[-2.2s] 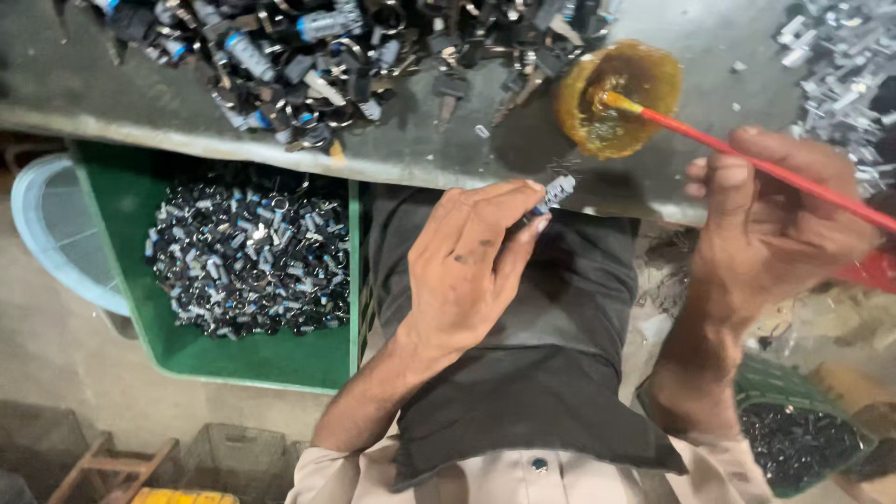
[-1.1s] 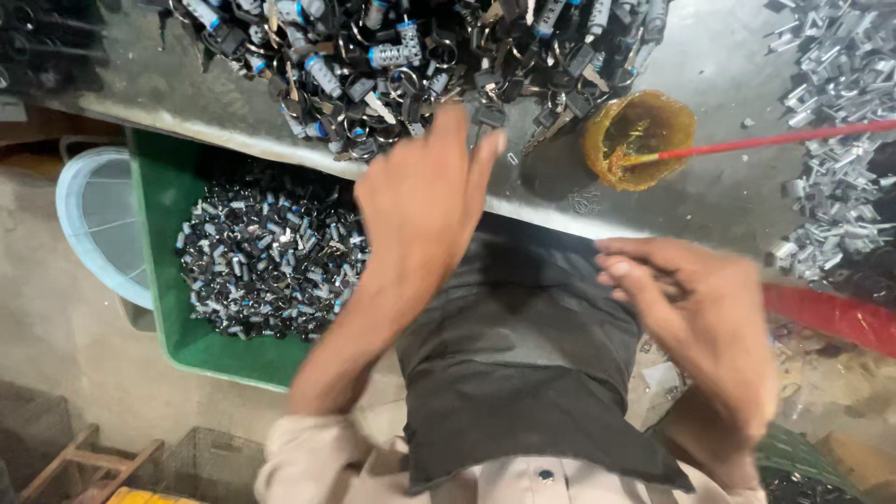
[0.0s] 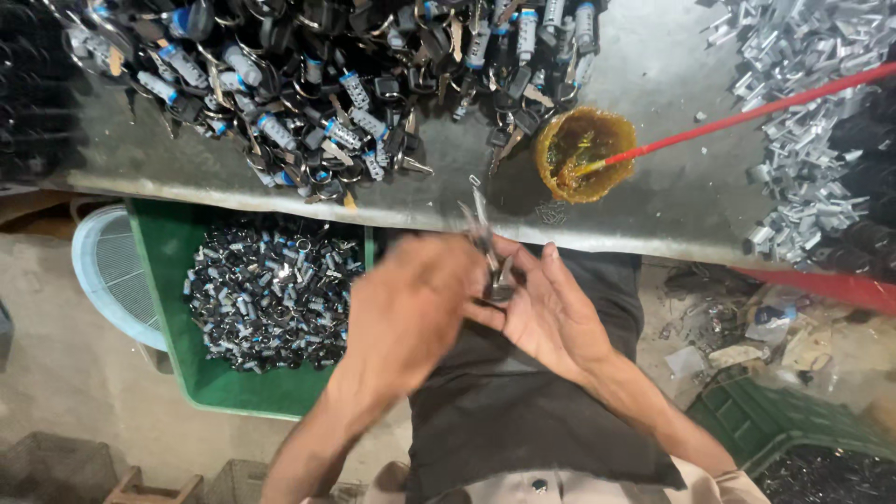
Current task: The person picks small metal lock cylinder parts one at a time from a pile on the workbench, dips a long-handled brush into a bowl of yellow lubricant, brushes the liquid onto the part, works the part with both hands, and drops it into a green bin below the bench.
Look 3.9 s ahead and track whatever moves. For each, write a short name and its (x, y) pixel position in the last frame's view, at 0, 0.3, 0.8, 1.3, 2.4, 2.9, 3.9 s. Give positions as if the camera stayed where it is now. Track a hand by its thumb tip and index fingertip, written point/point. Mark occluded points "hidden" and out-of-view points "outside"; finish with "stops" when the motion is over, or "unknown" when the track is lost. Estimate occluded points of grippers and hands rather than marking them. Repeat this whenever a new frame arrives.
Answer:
bunch of black-headed keys: (497, 280) (506, 304) hidden hidden hidden hidden hidden
grey lock cylinder with keys: hidden hidden hidden hidden (427, 236) (487, 252) (508, 263)
left hand: (464, 280)/(474, 262) (492, 203)/(484, 180) (475, 175)/(455, 159) (495, 148)/(467, 133) (424, 242)/(469, 228) (485, 255)/(522, 237) (500, 279)/(516, 253)
right hand: (548, 248)/(478, 241) (521, 289)/(486, 271) unknown

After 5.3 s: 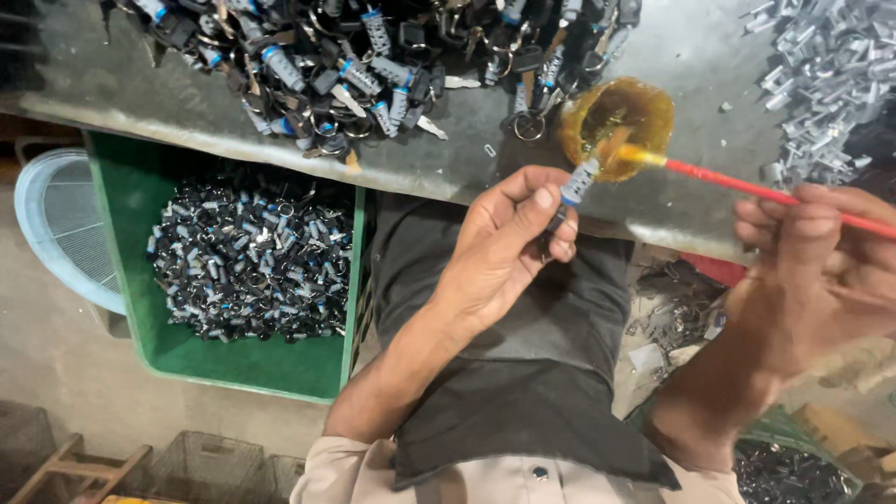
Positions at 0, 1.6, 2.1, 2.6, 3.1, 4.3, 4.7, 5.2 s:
red long-handled brush: (763, 192) (744, 188) (744, 188) (744, 188) (744, 188) (744, 188) (744, 188) (773, 207)
grey lock cylinder with keys: hidden hidden hidden hidden hidden (523, 249) (552, 231) (573, 182)
left hand: (541, 198)/(562, 191) (389, 50)/outside (342, 76)/(212, 27) unknown

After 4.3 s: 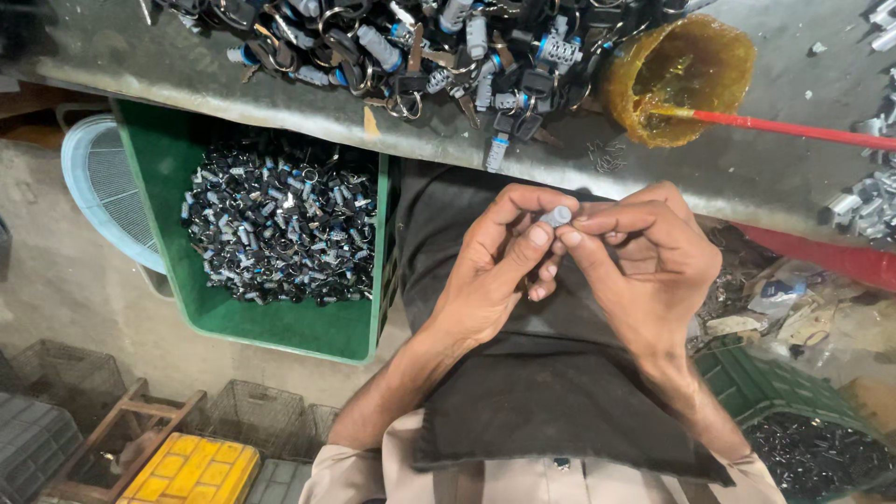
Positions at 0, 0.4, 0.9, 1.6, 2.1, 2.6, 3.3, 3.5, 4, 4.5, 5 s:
red long-handled brush: (798, 130) (798, 130) (847, 178) (818, 147) (818, 147) (818, 147) (832, 164) (843, 171) (846, 126) stops
grey lock cylinder with keys: (554, 218) (588, 199) (614, 142) hidden hidden hidden hidden hidden hidden hidden hidden
grey lock cylinder with keys: (497, 151) (497, 151) (497, 151) (497, 151) (494, 169) (545, 208) (596, 144) (608, 127) hidden hidden hidden
grey lock cylinder with keys: (560, 50) (560, 50) (560, 50) (560, 50) (560, 50) (560, 50) (560, 50) (560, 50) (560, 50) (553, 58) (537, 194)
left hand: (543, 232)/(561, 212) (556, 223)/(570, 196) (571, 163)/(599, 156) (509, 163)/(478, 147) (480, 153)/(525, 169) (540, 222)/(557, 192) (568, 161)/(588, 144) (566, 151)/(590, 142) (391, 230)/(394, 211) (512, 93)/(513, 51) (557, 200)/(557, 195)
right hand: (571, 231)/(589, 222) (744, 184)/(837, 147) (879, 194)/(878, 184) (587, 205)/(594, 165) (592, 207)/(596, 191) (562, 225)/(580, 213) (802, 159)/(836, 151) (873, 186)/(869, 175) (622, 221)/(627, 183) (574, 206)/(580, 163) (594, 227)/(612, 215)

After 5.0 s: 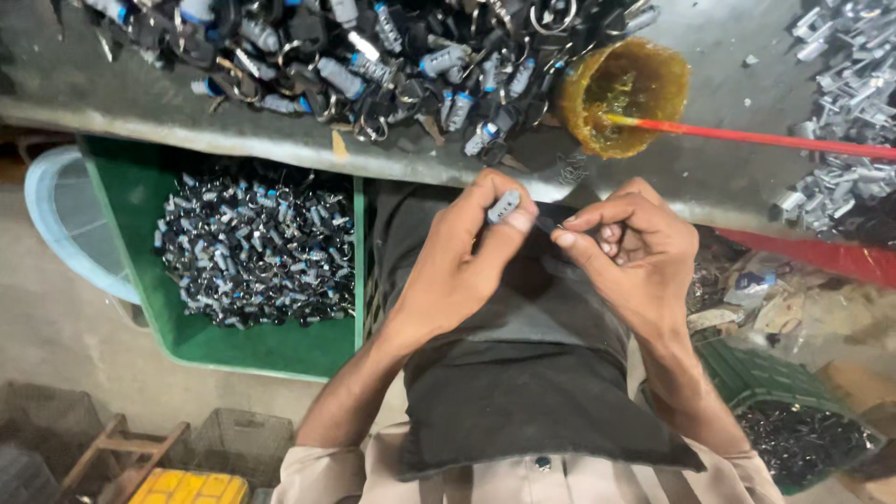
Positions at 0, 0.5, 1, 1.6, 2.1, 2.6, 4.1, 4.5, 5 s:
grey lock cylinder with keys: (504, 207) (535, 175) (522, 217) (522, 246) (513, 232) (526, 242) hidden hidden hidden
grey lock cylinder with keys: (480, 139) (480, 139) (480, 139) (480, 139) (480, 139) (480, 139) (480, 139) (472, 155) (503, 172)
left hand: (523, 212)/(524, 207) (547, 179)/(529, 173) (517, 222)/(545, 207) (521, 244)/(527, 244) (501, 247)/(516, 221) (513, 251)/(529, 231) (399, 211)/(382, 198) (462, 169)/(461, 151) (476, 154)/(478, 108)
right hand: (563, 235)/(578, 222) (557, 198)/(570, 190) (562, 229)/(580, 222) (545, 247)/(565, 234) (532, 257)/(551, 248) (541, 258)/(560, 248) (575, 244)/(566, 215) (512, 196)/(520, 144) (535, 204)/(547, 184)

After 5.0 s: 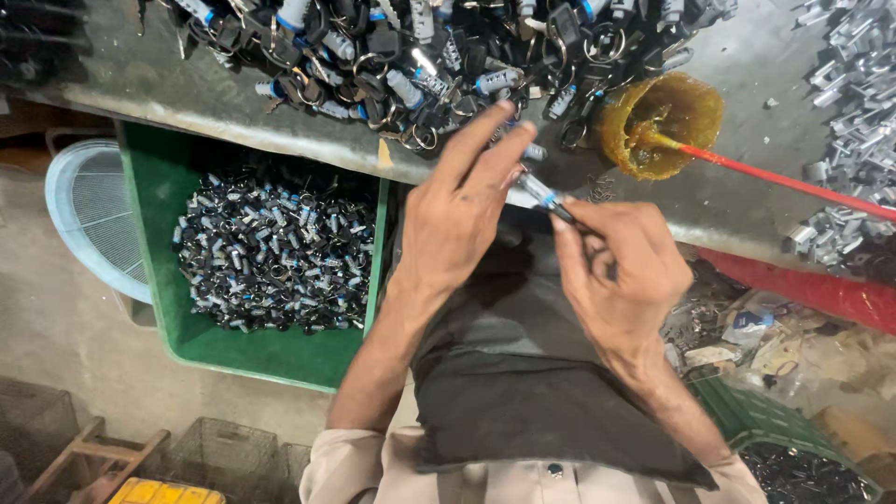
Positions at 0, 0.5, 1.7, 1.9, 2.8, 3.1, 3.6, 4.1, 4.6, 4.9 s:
red long-handled brush: (784, 182) (784, 182) (784, 182) (799, 203) (782, 197) (782, 197) (782, 197) (782, 197) (782, 202) (794, 208)
grey lock cylinder with keys: (538, 190) (463, 240) (563, 266) (593, 208) hidden hidden hidden hidden hidden hidden
grey lock cylinder with keys: hidden (532, 141) (532, 141) (532, 141) (532, 141) (535, 173) (540, 227) (559, 250) (594, 165) (604, 171)
left hand: (515, 171)/(524, 129) (445, 235)/(478, 248) (548, 268)/(566, 246) (565, 223)/(575, 205) (346, 264)/(352, 247) (527, 152)/(528, 136) (535, 241)/(541, 215) (545, 255)/(562, 241) (568, 178)/(585, 169) (569, 183)/(590, 176)
right hand: (564, 223)/(578, 204) (561, 254)/(578, 216) (584, 282)/(618, 222) (744, 191)/(775, 188) (602, 247)/(607, 209) (576, 225)/(586, 186) (572, 254)/(590, 245) (565, 263)/(591, 248) (796, 194)/(805, 196) (847, 228)/(838, 221)

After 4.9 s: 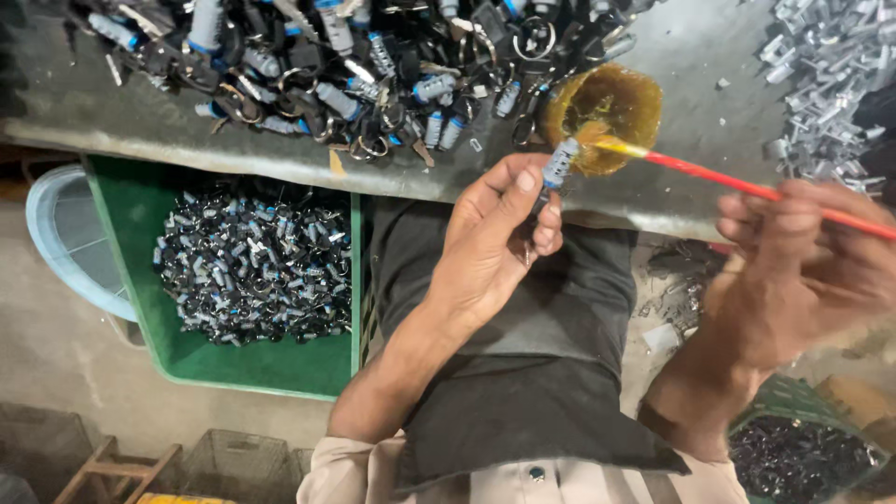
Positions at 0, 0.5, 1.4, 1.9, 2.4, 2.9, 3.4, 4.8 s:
red long-handled brush: (749, 188) (729, 172) (729, 172) (729, 172) (729, 172) (729, 172) (729, 172) (762, 183)
grey lock cylinder with keys: (433, 130) (433, 130) (432, 161) (504, 217) (520, 212) (525, 228) (531, 242) (565, 175)
left hand: (523, 179)/(546, 169) (358, 282)/(355, 267) (432, 173)/(457, 171) (517, 223)/(507, 222) (522, 228)/(539, 189) (515, 239)/(533, 218) (528, 254)/(539, 222) (531, 191)/(553, 180)
right hand: (803, 205)/(795, 197) (561, 236)/(561, 193) (548, 239)/(560, 225) (539, 242)/(545, 230) (546, 234)/(564, 231) (539, 241)/(558, 234) (542, 254)/(562, 253) (760, 185)/(765, 174)

